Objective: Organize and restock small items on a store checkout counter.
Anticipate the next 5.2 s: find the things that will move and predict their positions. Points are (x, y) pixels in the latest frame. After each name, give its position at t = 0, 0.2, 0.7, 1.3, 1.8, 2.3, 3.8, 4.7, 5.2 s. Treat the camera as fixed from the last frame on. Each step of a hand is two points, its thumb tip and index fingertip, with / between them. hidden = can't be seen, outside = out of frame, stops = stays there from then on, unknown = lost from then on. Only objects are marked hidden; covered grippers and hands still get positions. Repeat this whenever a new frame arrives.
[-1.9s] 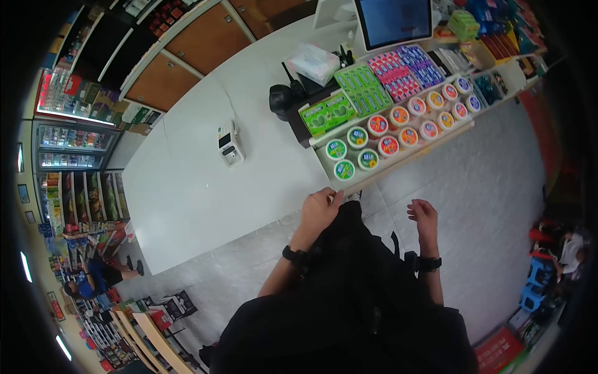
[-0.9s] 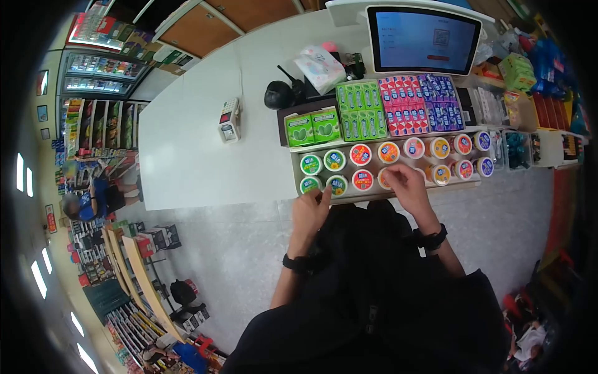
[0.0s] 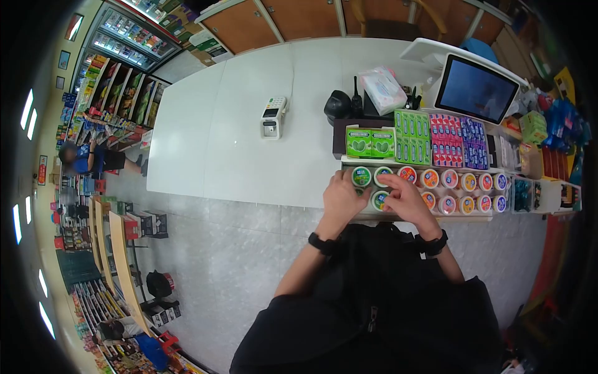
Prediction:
green-lid gum bottle: (361, 177) (366, 176) (345, 172) (317, 155) (314, 142) stops
green-lid gum bottle: (357, 199) (357, 199) (357, 199) (357, 199) (357, 199) (356, 196) (312, 169) (313, 153) (313, 153)
left hand: (370, 189)/(354, 171) (372, 188)/(358, 170) (349, 183)/(336, 163) (324, 161)/(309, 150) (345, 196)/(329, 164) (356, 205)/(351, 177) (314, 180)/(309, 159) (375, 212)/(373, 193) (371, 216)/(364, 193)
right hand: (388, 201)/(379, 178) (389, 199)/(382, 177) (366, 201)/(356, 165) (347, 177)/(344, 163) (376, 197)/(376, 189) (367, 207)/(364, 194) (308, 181)/(307, 169) (391, 213)/(396, 197) (387, 219)/(386, 196)

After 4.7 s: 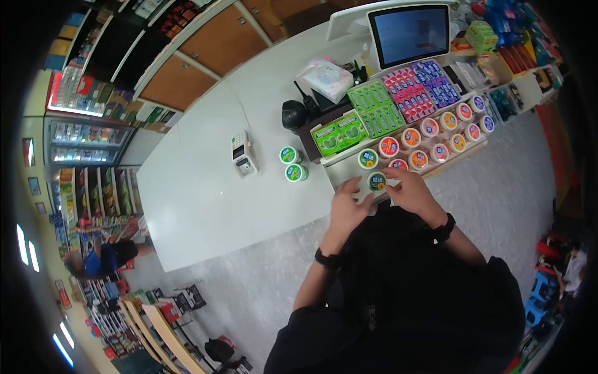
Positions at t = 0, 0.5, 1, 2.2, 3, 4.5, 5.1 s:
green-and-yellow-lid gum bottle: (377, 181) (364, 191) (300, 199) (277, 181) stops
green-and-yellow-lid gum bottle: (368, 158) (368, 158) (368, 158) (370, 158) (311, 194) (298, 177) (298, 177)
red-lid gum bottle: (398, 167) (398, 167) (398, 167) (398, 167) (398, 167) (400, 170) (383, 171)
left hand: (374, 196)/(364, 178) (371, 202)/(353, 184) (310, 204)/(294, 190) (357, 168)/(351, 159) (299, 203)/(299, 193) (365, 171)/(363, 167) (373, 177)/(368, 165)
right hand: (389, 190)/(386, 172) (386, 199)/(375, 178) (305, 213)/(299, 195) (367, 175)/(375, 154) (316, 219)/(309, 189) (401, 179)/(404, 163) (391, 188)/(385, 158)

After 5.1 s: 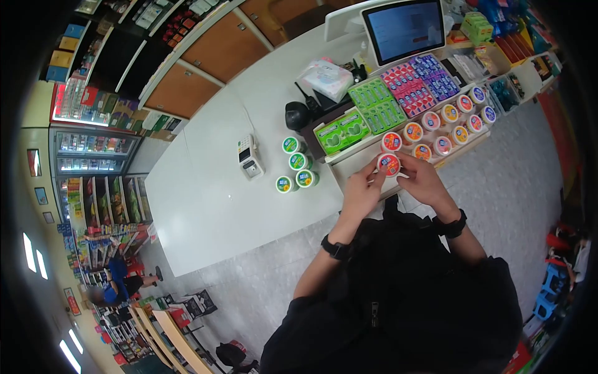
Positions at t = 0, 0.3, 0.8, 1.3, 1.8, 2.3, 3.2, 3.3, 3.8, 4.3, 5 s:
red-lid gum bottle: (389, 165) (317, 188) (287, 206) (281, 182) (270, 186) stops
red-lid gum bottle: (392, 142) (392, 142) (392, 142) (392, 142) (392, 142) (394, 140) (285, 198) (269, 209) (259, 207) stops
left hand: (380, 170)/(374, 159) (300, 200)/(297, 191) (277, 212)/(276, 209) (261, 192)/(262, 191) (269, 188)/(279, 189) (384, 148)/(379, 147) (263, 196)/(278, 195) (253, 206)/(268, 206) (244, 209)/(258, 207) (270, 212)/(277, 214) (408, 166)/(401, 159)
right hand: (398, 181)/(390, 151) (328, 212)/(309, 178) (282, 224)/(273, 211) (279, 208)/(280, 194) (342, 180)/(343, 169) (391, 152)/(402, 135) (294, 205)/(283, 187) (277, 213)/(267, 197) (268, 222)/(260, 202) (307, 206)/(305, 199) (426, 172)/(436, 153)

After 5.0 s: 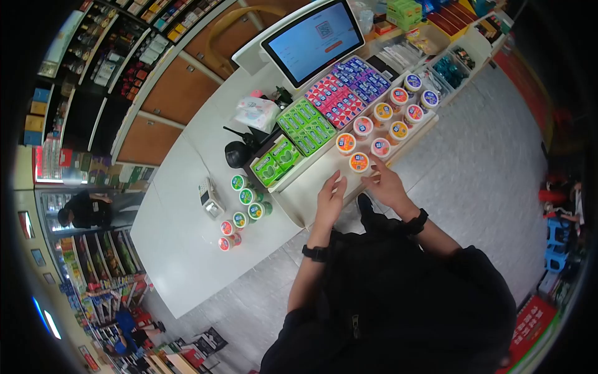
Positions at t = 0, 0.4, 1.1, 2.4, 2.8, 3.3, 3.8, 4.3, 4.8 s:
orange-lid gum bottle: (360, 163) (350, 166) (267, 224) (239, 249) stops
orange-lid gum bottle: (346, 143) (346, 143) (346, 143) (346, 143) (349, 144) (334, 154) (310, 182) (250, 236) (247, 237)
left hand: (343, 180)/(339, 173) (347, 180)/(339, 170) (260, 238)/(257, 232) (240, 242)/(248, 244) (291, 195)/(306, 198) (309, 189)/(321, 189) (288, 200)/(296, 192) (232, 250)/(248, 241) (239, 245)/(248, 236)
right hand: (364, 181)/(372, 158) (353, 187)/(356, 159) (270, 251)/(260, 220) (278, 227)/(275, 209) (339, 170)/(347, 141) (329, 165)/(336, 145) (317, 196)/(310, 171) (255, 256)/(244, 236) (248, 253)/(243, 240)

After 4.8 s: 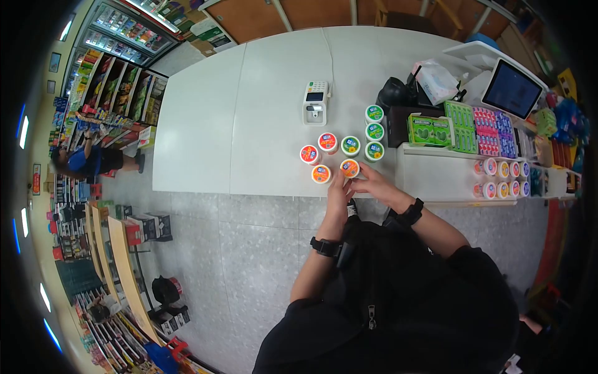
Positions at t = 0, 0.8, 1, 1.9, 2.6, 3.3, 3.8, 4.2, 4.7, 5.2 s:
orange-lid gum bottle: (349, 168) (357, 147) stops
pink-lid gum bottle: (489, 190) (489, 190) (489, 190) (490, 187) (436, 122) (442, 120) stops
pink-lid gum bottle: (490, 166) (490, 166) (490, 166) (490, 166) (490, 166) (490, 166) (492, 166) (506, 168) (480, 134) (462, 131)
left hand: (339, 170)/(346, 168) (348, 164)/(349, 162) (372, 173)/(368, 170) (492, 185)/(480, 180) (421, 119)/(422, 116) (499, 169)/(487, 168) (497, 167)/(479, 163) (512, 167)/(497, 160) (472, 146)/(465, 131) (452, 142)/(445, 132)
right hand: (351, 186)/(347, 169) (369, 180)/(364, 171) (416, 184)/(409, 170) (495, 202)/(498, 182) (447, 149)/(444, 116) (507, 178)/(505, 161) (500, 180)/(498, 162) (509, 183)/(506, 161) (481, 145)/(480, 120) (464, 147)/(460, 125)

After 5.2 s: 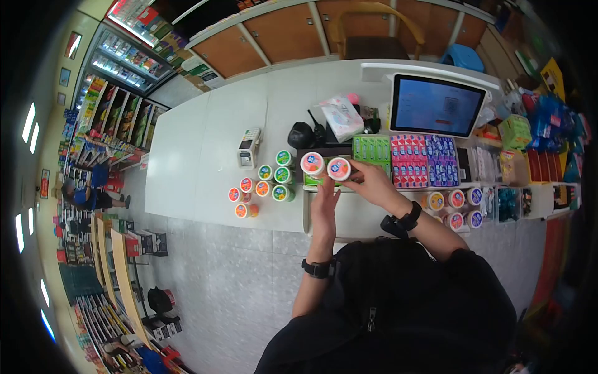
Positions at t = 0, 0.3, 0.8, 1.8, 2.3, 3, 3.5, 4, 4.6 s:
yellow-lid gum bottle: (436, 200) (436, 200) (436, 198) (392, 152) (358, 143) (365, 144) stops
yellow-lid gum bottle: (432, 222) (432, 222) (432, 222) hidden hidden (437, 222) (429, 212) (373, 172) (372, 170)
left hand: (313, 184)/(324, 172) (318, 194)/(327, 185) (423, 196)/(418, 197) (391, 172)/(378, 153) (368, 162)/(350, 152) (419, 216)/(420, 210) (419, 230)/(419, 206) (372, 200)/(360, 174) (402, 207)/(401, 205)
right hand: (343, 185)/(344, 161) (393, 197)/(395, 173) (439, 212)/(444, 194) (390, 168)/(396, 144) (361, 158)/(365, 136) (438, 231)/(446, 211) (425, 224)/(433, 203) (366, 183)/(375, 161) (445, 204)/(456, 190)

